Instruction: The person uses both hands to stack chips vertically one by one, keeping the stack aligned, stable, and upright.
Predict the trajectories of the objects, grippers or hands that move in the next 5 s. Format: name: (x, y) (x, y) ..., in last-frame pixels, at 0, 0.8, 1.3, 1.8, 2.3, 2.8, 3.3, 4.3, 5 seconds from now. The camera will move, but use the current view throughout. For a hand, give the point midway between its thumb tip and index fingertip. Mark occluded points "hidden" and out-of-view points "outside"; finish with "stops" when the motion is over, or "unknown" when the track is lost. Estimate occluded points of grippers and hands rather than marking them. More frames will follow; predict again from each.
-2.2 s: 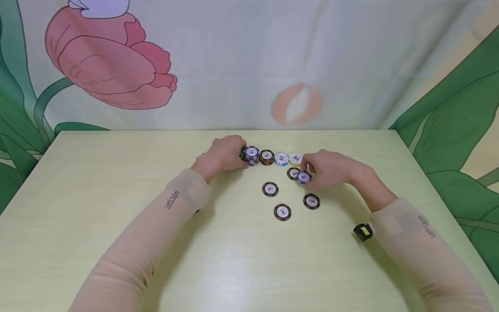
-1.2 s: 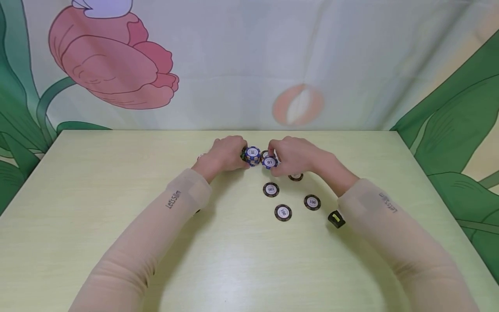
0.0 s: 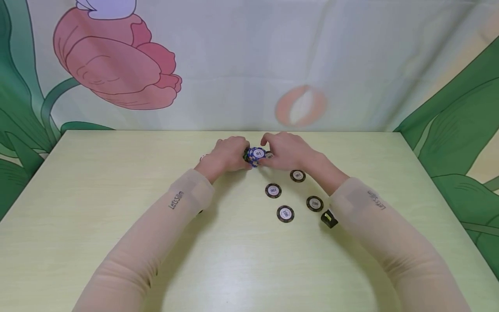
brown poker chip: (273, 191) (273, 191) (273, 191) (273, 191) (273, 191) (276, 189) (282, 187) stops
left hand: (244, 161) (244, 161) (244, 161) (244, 161) (244, 161) (251, 158) (256, 161) stops
right hand: (254, 154) (253, 155) (252, 155) (263, 162) (274, 188) (271, 193) (273, 186) (277, 186) (280, 187)

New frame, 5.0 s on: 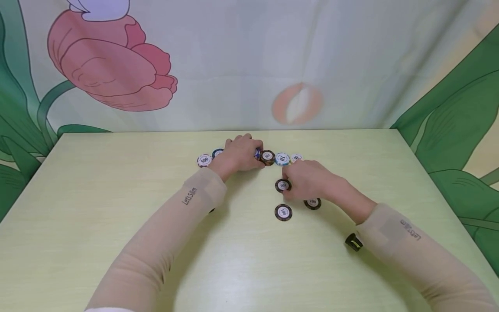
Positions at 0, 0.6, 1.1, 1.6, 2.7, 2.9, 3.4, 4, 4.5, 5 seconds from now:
brown poker chip: (283, 185) (279, 165) (272, 157) (270, 155) stops
right hand: (278, 186) (273, 165) (267, 160) (263, 158) (263, 158) (267, 159) (285, 172) stops

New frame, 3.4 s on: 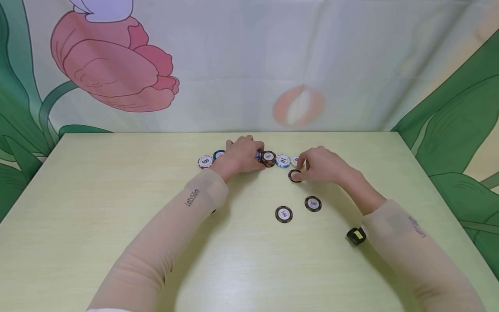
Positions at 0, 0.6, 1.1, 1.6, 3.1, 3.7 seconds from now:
brown poker chip: (296, 176) (296, 176) (295, 177) (295, 178) (272, 158) (273, 158)
right hand: (286, 173) (287, 176) (287, 177) (287, 176) (266, 160) (265, 160)

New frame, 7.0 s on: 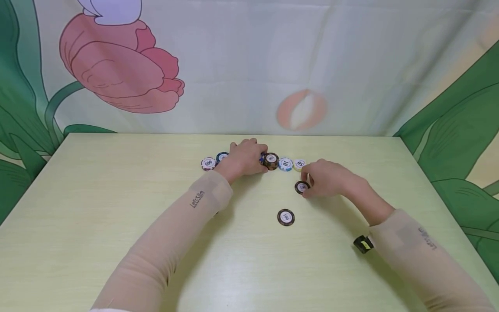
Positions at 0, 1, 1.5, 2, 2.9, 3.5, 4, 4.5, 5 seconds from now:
brown poker chip: (302, 187) (298, 188) (291, 176) (279, 164) (275, 158) stops
right hand: (293, 186) (291, 187) (284, 176) (273, 166) (269, 159) (268, 160) (268, 159) (275, 175) (279, 199)

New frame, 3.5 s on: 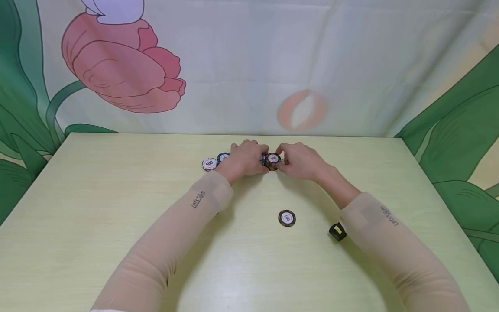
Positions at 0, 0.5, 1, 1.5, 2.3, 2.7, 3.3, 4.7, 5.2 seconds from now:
brown poker chip: (287, 218) (287, 218) (287, 218) (287, 218) (282, 193) (281, 191) (282, 192) (276, 159) (273, 158)
right hand: (269, 160) (269, 160) (276, 176) (281, 199) (276, 184) (274, 187) (275, 189) (271, 161) (267, 159)

